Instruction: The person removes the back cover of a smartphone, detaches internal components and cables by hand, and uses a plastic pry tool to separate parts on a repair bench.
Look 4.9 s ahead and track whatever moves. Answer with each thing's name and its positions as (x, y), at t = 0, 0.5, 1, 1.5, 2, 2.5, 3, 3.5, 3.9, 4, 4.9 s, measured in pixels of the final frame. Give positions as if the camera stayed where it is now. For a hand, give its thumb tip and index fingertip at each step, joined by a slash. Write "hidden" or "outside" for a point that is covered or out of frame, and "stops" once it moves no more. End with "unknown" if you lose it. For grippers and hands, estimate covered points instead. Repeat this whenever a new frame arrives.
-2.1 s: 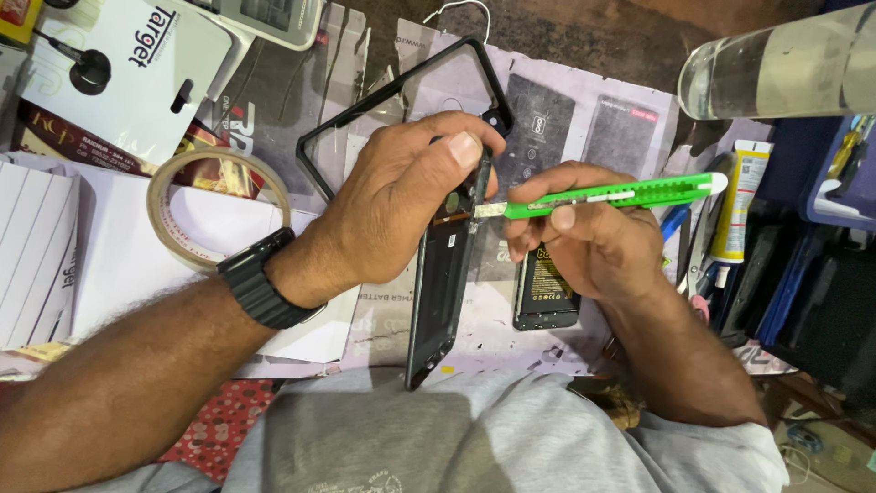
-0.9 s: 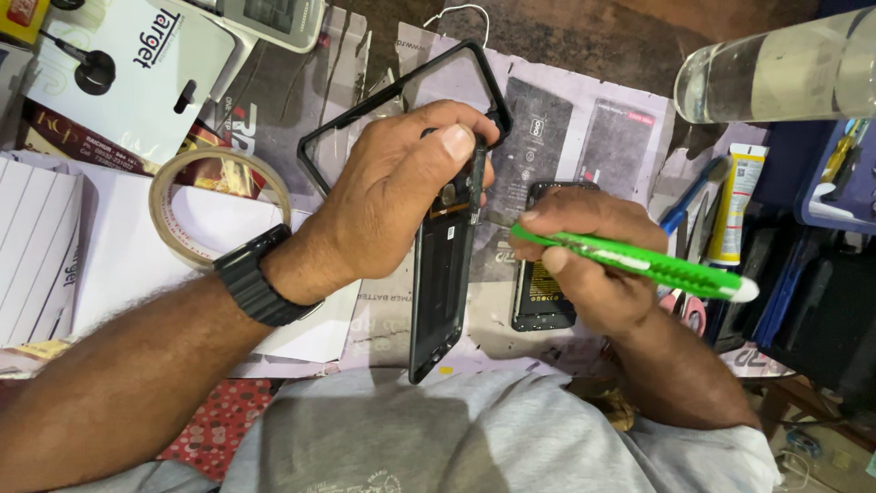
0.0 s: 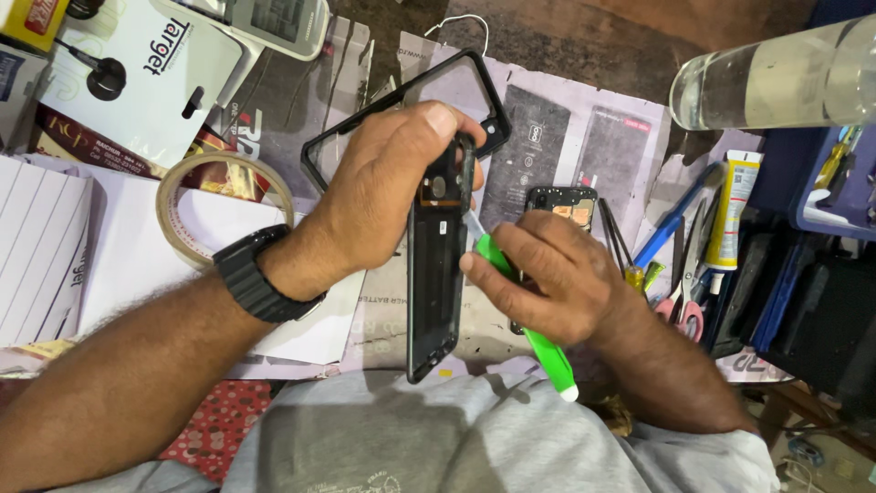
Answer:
black phone back cover: (438, 257) (444, 255) (438, 252) (429, 248) (420, 282) (426, 270) (429, 269) (430, 272) stops
green utility knife: (524, 304) (564, 313) (588, 317) (605, 304) (601, 195) (562, 220) stops
left hand: (437, 116)/(479, 149) (438, 115)/(481, 147) (431, 117)/(475, 145) (437, 125)/(475, 141) (430, 164)/(467, 180) (444, 167)/(475, 156) (466, 182)/(471, 145) (470, 186)/(481, 162) (460, 178)/(479, 162) (463, 179)/(479, 159) (456, 168)/(467, 176)
right hand: (487, 276)/(473, 254) (507, 257)/(491, 242) (521, 267)/(517, 243) (546, 252)/(550, 225) (608, 142)/(576, 136) (470, 238)/(473, 222) (458, 227)/(469, 225) (494, 214)/(496, 221) (468, 230)/(477, 224) (464, 230)/(472, 227) (478, 225)/(480, 229)

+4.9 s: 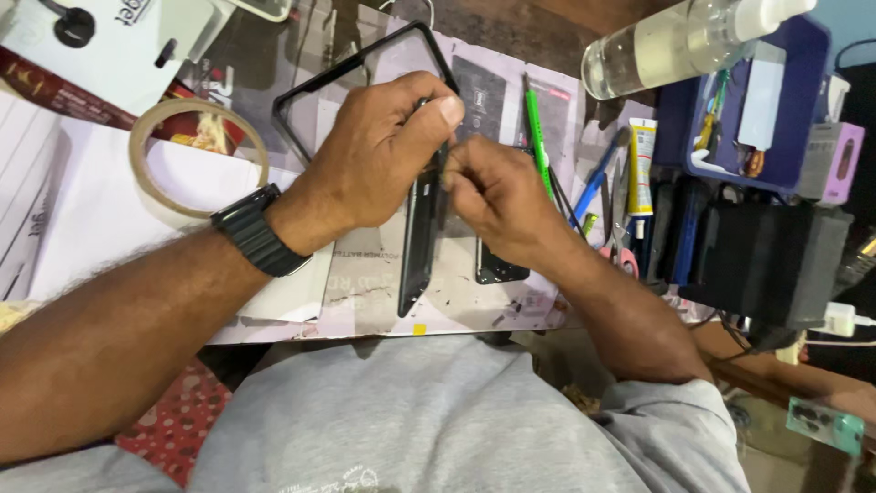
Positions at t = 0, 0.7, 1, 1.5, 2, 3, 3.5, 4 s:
black phone back cover: (422, 211) (433, 210) (434, 207) (436, 205) (431, 209) (430, 198) (431, 193) (432, 188)
green utility knife: (538, 141) (538, 141) (538, 141) (538, 141) (538, 141) (538, 141) (538, 141) (536, 99)
left hand: (451, 107)/(450, 127) (454, 104)/(454, 125) (447, 100)/(459, 113) (449, 101)/(462, 117) (449, 101)/(461, 118) (447, 96)/(453, 113) (440, 76)/(444, 120) (445, 78)/(449, 110)
right hand: (456, 179)/(458, 182) (459, 176)/(459, 184) (468, 172)/(458, 185) (469, 169)/(462, 180) (477, 162)/(467, 174) (527, 86)/(531, 87) (512, 98)/(496, 81) (501, 109)/(514, 106)

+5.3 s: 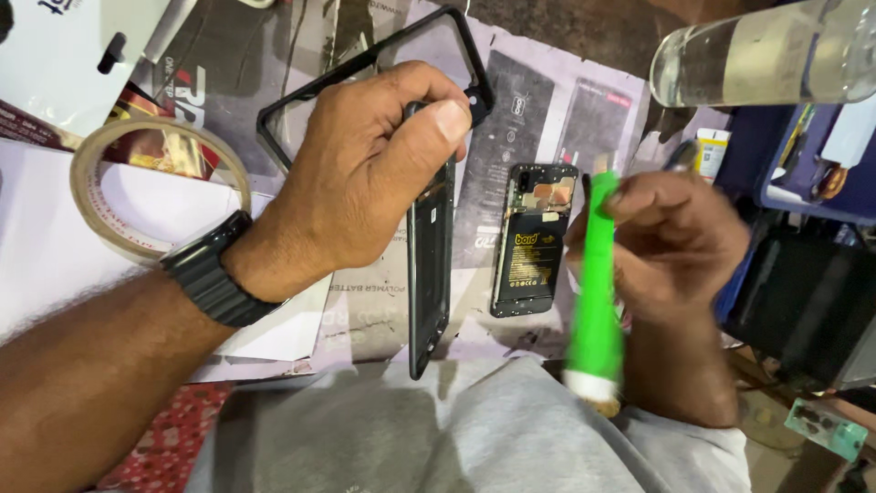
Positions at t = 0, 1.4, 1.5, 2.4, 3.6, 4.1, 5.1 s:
green utility knife: (597, 281) (602, 194) (600, 192) (575, 165) (615, 198) (574, 27) (574, 41)
left hand: (458, 114)/(462, 135) (476, 148)/(469, 134) (475, 146)/(468, 132) (478, 149)/(470, 137) (472, 141)/(467, 134) (461, 125)/(463, 132) (468, 141)/(462, 120)
right hand: (605, 237)/(615, 197) (547, 196)/(563, 175) (545, 194)/(561, 173) (548, 172)/(547, 165) (566, 218)/(599, 157) (558, 58)/outside (452, 219)/(453, 224)

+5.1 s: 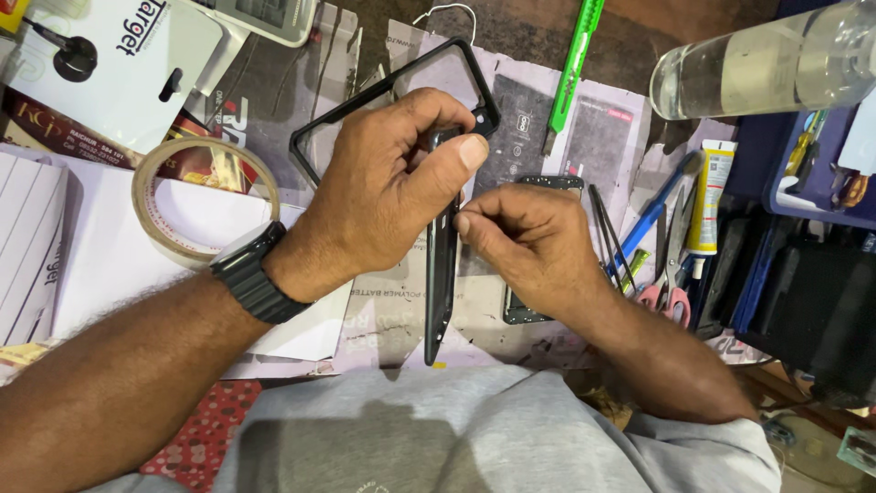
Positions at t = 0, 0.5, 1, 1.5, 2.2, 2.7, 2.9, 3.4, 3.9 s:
black phone back cover: (441, 249) (453, 212) (496, 164) (519, 218) (522, 239) (497, 239) (514, 200) (560, 149) (575, 152)
left hand: (474, 150)/(469, 133) (436, 136)/(469, 80) (457, 133)/(464, 90) (517, 195)/(519, 170) (515, 195)/(524, 183) (505, 192)/(509, 180) (489, 181)/(523, 151) (492, 163)/(503, 140) (500, 177)/(514, 154)
right hand: (464, 223)/(466, 228) (486, 227)/(489, 222) (561, 216)/(579, 206) (529, 206)/(541, 192) (528, 211)/(556, 195) (513, 202)/(529, 191) (519, 208)/(537, 199) (522, 217)/(536, 199) (524, 206)/(533, 191)

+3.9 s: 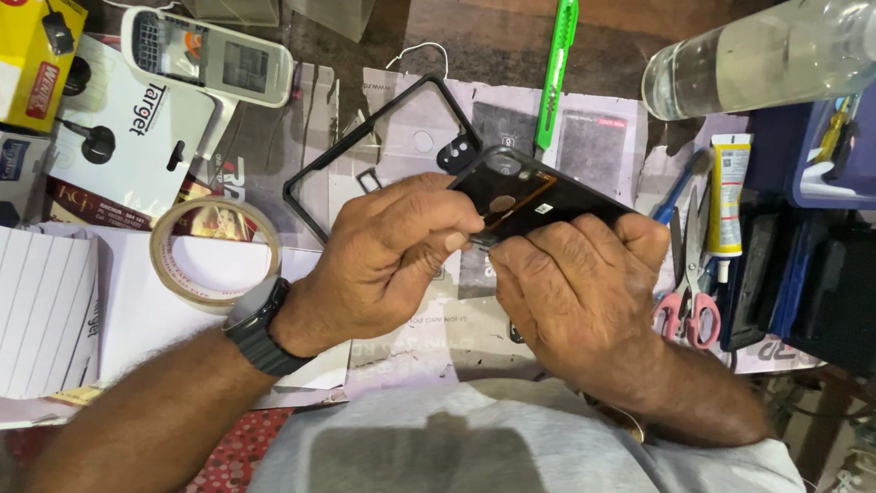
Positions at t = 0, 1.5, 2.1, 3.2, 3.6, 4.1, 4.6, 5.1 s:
left hand: (464, 239)/(472, 219) (473, 248)/(477, 237) (469, 239)/(474, 225) (462, 241)/(465, 216) (466, 248)/(469, 219) (472, 252)/(472, 218) stops
right hand: (500, 259)/(502, 249) (504, 259)/(493, 238) (501, 259)/(490, 230) (490, 255)/(486, 242) (494, 260)/(498, 250) (485, 258)/(487, 244) (490, 253)/(496, 246) (491, 257)/(503, 249)

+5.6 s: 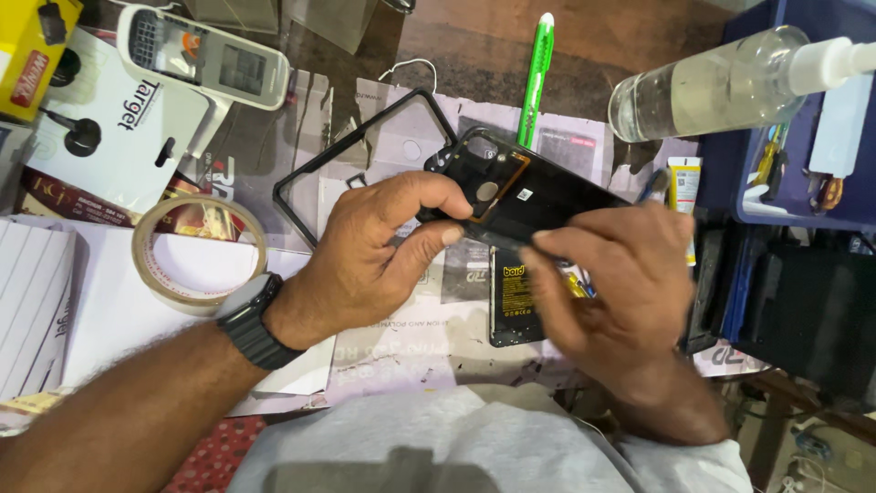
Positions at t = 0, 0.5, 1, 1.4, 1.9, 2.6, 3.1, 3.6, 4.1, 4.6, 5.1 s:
black phone back cover: (531, 197) (517, 186) (506, 160) (509, 162) (510, 159) (508, 154) (510, 175) (497, 189) (497, 191) (491, 198) (488, 207)
left hand: (453, 231)/(457, 208) (441, 212)/(444, 193) (442, 206)/(437, 179) (445, 208)/(443, 184) (431, 194)/(442, 181) (426, 200)/(439, 181) (456, 225)/(461, 200) (454, 228)/(450, 216) (455, 221)/(451, 212) (432, 208)/(449, 176) (441, 200)/(439, 173)
right hand: (526, 252)/(548, 239) (493, 258)/(501, 234) (467, 224)/(464, 204) (462, 220)/(470, 212) (472, 223)/(453, 203) (493, 222)/(497, 216) (486, 220)/(523, 227) (469, 227)/(494, 218) (473, 225)/(479, 213) (491, 226)/(501, 216) (497, 232)/(506, 220)

